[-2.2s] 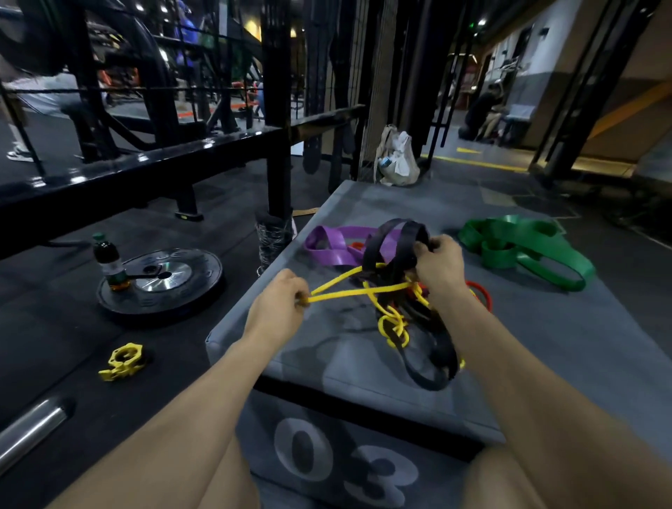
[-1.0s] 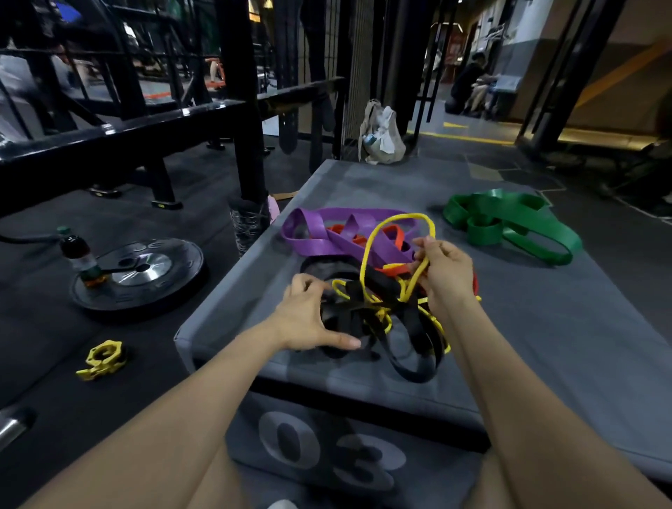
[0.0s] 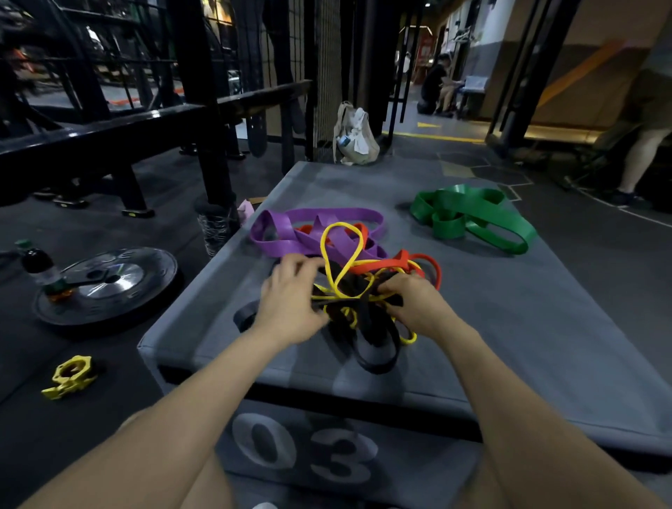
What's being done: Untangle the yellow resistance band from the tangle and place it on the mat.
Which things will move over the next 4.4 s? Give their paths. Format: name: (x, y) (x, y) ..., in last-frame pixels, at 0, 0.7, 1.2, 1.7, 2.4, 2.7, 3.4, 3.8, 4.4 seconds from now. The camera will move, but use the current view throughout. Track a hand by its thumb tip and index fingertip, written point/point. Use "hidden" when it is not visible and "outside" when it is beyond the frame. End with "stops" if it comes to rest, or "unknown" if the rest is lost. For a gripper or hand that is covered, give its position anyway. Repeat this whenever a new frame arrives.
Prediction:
yellow resistance band: (352, 285) (358, 290) (367, 287) (386, 285) (365, 320) (380, 319) (384, 316) (380, 309) (371, 277)
black resistance band: (352, 320) (312, 309) (329, 313) (306, 301) (307, 327) (321, 317) (323, 304) (325, 290) (315, 286)
red resistance band: (399, 267) (399, 267) (399, 267) (399, 267) (399, 267) (399, 267) (384, 261) (394, 269) (419, 272)
left hand: (324, 307)/(324, 258) (342, 318)/(340, 291) (328, 278)/(314, 266) (302, 254)/(291, 238) (337, 289)/(331, 266) (346, 260)/(348, 270) (346, 241)/(354, 244) (362, 188)/(373, 185) (355, 190)/(359, 194)
right hand: (388, 307)/(376, 291) (370, 308)/(358, 286) (382, 296)/(382, 285) (434, 245)/(427, 244) (397, 341)/(373, 307) (419, 324)/(391, 281) (407, 279)/(409, 262) (384, 246)/(379, 237) (428, 197)/(434, 192)

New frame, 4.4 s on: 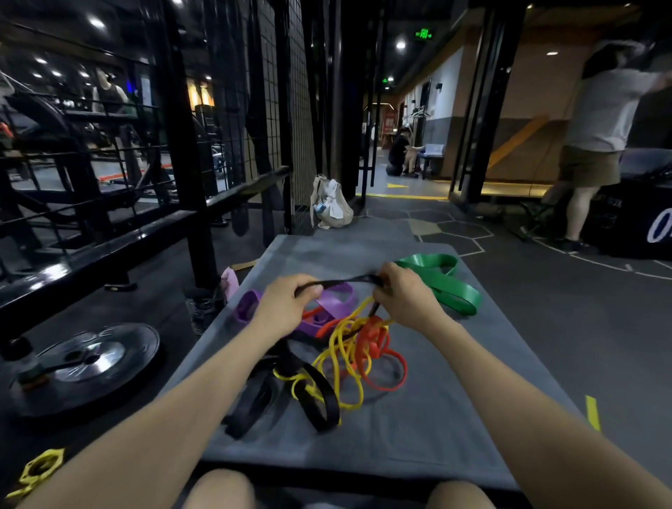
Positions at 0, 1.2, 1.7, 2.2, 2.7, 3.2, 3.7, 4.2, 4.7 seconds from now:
yellow resistance band: (336, 357) (351, 382) (346, 368) (347, 349) (359, 369) (346, 362) (340, 353) (344, 341) (334, 349)
black resistance band: (289, 373) (300, 389) (311, 409) (311, 409) (311, 409) (315, 413) (316, 406) (319, 397) (312, 400)
red resistance band: (373, 352) (376, 369) (383, 395) (383, 386) (384, 400) (383, 411) (387, 400) (375, 386) (375, 375)
left hand: (319, 286)/(323, 288) (396, 385)/(388, 398) (349, 335)/(355, 343) (333, 299)/(335, 296) (354, 365)/(352, 359) (339, 380)/(338, 358) (337, 381)/(331, 357) (350, 355)/(328, 344) (317, 358)/(311, 358)
right hand: (377, 287)/(382, 283) (393, 382)/(383, 370) (395, 377)/(389, 371) (396, 368)/(394, 363) (394, 374)/(389, 369) (357, 396)/(364, 357) (360, 372)/(367, 367) (355, 352)/(356, 354) (368, 339)/(370, 339)

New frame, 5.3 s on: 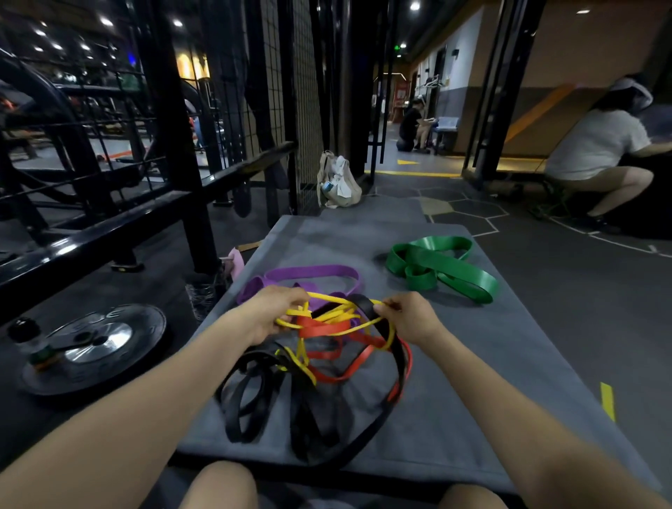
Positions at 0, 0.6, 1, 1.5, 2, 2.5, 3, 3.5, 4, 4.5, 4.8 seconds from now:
yellow resistance band: (331, 315) (331, 308) (332, 305) (324, 326) (353, 305) (359, 312) (361, 306) (340, 299) (361, 257) (388, 278) (350, 267)
black resistance band: (313, 399) (310, 397) (313, 392) (298, 409) (312, 406) (307, 408) (306, 397) (300, 353) (308, 312) (328, 332) (301, 345)
red resistance band: (357, 352) (363, 349) (367, 351) (339, 358) (370, 352) (374, 349) (365, 366) (354, 380) (343, 355) (367, 365) (354, 357)
left hand: (313, 300)/(311, 304) (313, 286)/(303, 288) (309, 293)/(313, 298) (334, 258)/(326, 279) (366, 314)/(361, 310) (331, 316)/(322, 307) (322, 276)/(317, 285) (307, 202)/(309, 209) (311, 114)/(316, 119) (344, 201)/(339, 203) (284, 165)/(284, 163)
right hand: (374, 305)/(384, 319) (391, 295)/(398, 309) (394, 291)/(402, 302) (327, 312)/(336, 312) (363, 269)/(375, 279) (395, 248)/(395, 259) (418, 240)/(418, 247) (372, 241)/(387, 232) (357, 181)/(350, 188) (354, 231)/(357, 234) (370, 303)/(380, 312)

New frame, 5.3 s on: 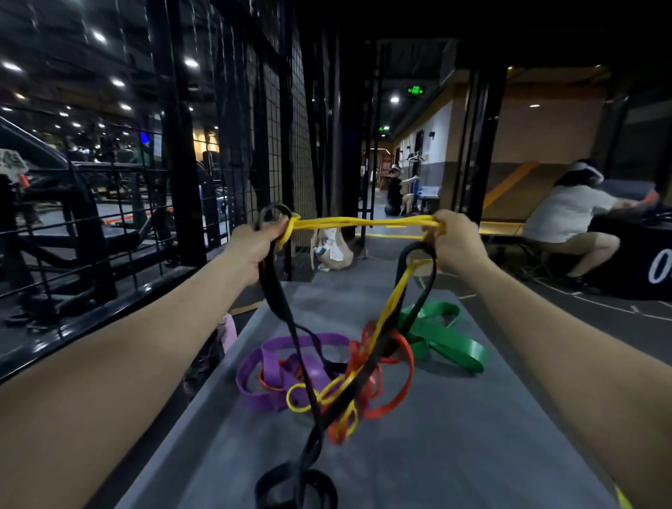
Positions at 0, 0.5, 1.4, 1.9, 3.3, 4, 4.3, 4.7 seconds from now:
yellow resistance band: (394, 273) (422, 287) (370, 378) (350, 372) (358, 351) (363, 317) (371, 287) (344, 331)
black resistance band: (320, 394) (350, 387) (314, 460) (330, 471) (322, 474) (313, 477) stops
red resistance band: (376, 378) (391, 419) (392, 440) (384, 442) (383, 428) (369, 387) (388, 419) (388, 437)
left hand: (289, 216)/(285, 229) (322, 224)/(318, 234) (296, 361)/(279, 332) (383, 304)/(378, 320) (396, 341)/(366, 351) (328, 335)/(313, 338) (315, 292)/(320, 301) (285, 289)/(293, 283)
right hand: (438, 228)/(429, 233) (448, 236)/(448, 239) (417, 306)/(424, 320) (390, 302)/(407, 316) (382, 284)/(384, 296) (452, 256)/(445, 253) (451, 284)/(446, 283) (439, 400)/(447, 408)

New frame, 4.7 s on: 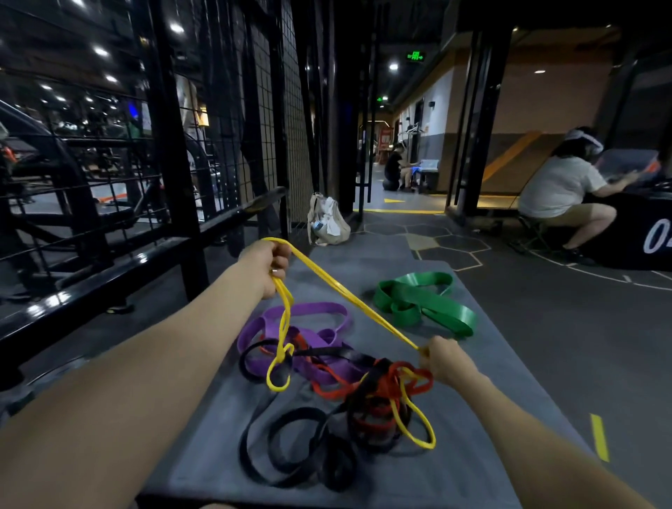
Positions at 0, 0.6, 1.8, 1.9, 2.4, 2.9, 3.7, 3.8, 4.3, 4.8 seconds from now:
yellow resistance band: (336, 294) (366, 287) (370, 293) (362, 284) (358, 241) (353, 270) (389, 383) (396, 376) (345, 319) (320, 277)
black resistance band: (310, 430) (327, 415) (337, 426) stops
red resistance band: (378, 390) (365, 334) (387, 346) (379, 342) (389, 343) (405, 341) (409, 372) (403, 376) (378, 338) (392, 289)
left hand: (277, 254)/(284, 247) (374, 270)/(365, 264) (336, 251)/(333, 269) (327, 241)/(331, 254) (290, 204)/(295, 201) (273, 246)/(281, 248) (406, 347)/(385, 310) (429, 350)/(414, 317) (371, 232)/(385, 242) (319, 232)/(328, 234)
right hand: (427, 357)/(434, 364) (401, 222)/(402, 226) (466, 261)/(462, 261) (467, 284)/(466, 287) (472, 302)/(472, 308) (467, 283)/(470, 296) (443, 325)/(432, 322) (438, 317)/(429, 316) (377, 315)/(385, 323) (419, 227)/(420, 239)

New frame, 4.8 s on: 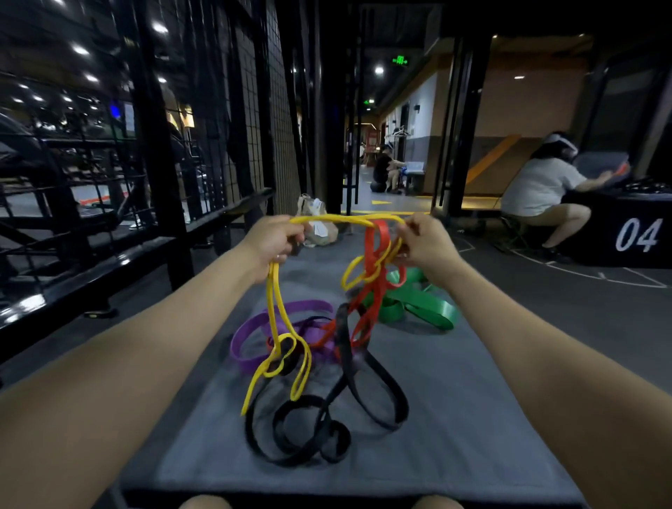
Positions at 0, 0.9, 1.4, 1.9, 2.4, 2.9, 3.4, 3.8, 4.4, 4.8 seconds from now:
yellow resistance band: (304, 273) (291, 285) (285, 298) (274, 305) (269, 297) (278, 294) (271, 299) (264, 297) (259, 296) (250, 295)
red resistance band: (373, 283) (332, 289) (312, 296) (309, 303) (328, 299) (344, 364) (322, 364) (338, 346) (325, 366) (352, 361)
left hand: (303, 230)/(312, 231) (291, 258)/(300, 264) (276, 252)/(296, 254) (280, 253)/(291, 261) (292, 254)/(297, 256) (291, 280)/(291, 270) (300, 220)/(303, 228) (282, 209)/(286, 215) (277, 178)/(284, 189) (235, 209)/(240, 219)
right hand: (398, 225)/(398, 236) (390, 236)/(392, 246) (359, 264)/(358, 276) (330, 272)/(324, 272) (347, 237)/(345, 241) (370, 228)/(381, 243) (319, 252)/(313, 267) (330, 240)/(333, 255) (289, 299)/(294, 292) (359, 233)/(354, 248)

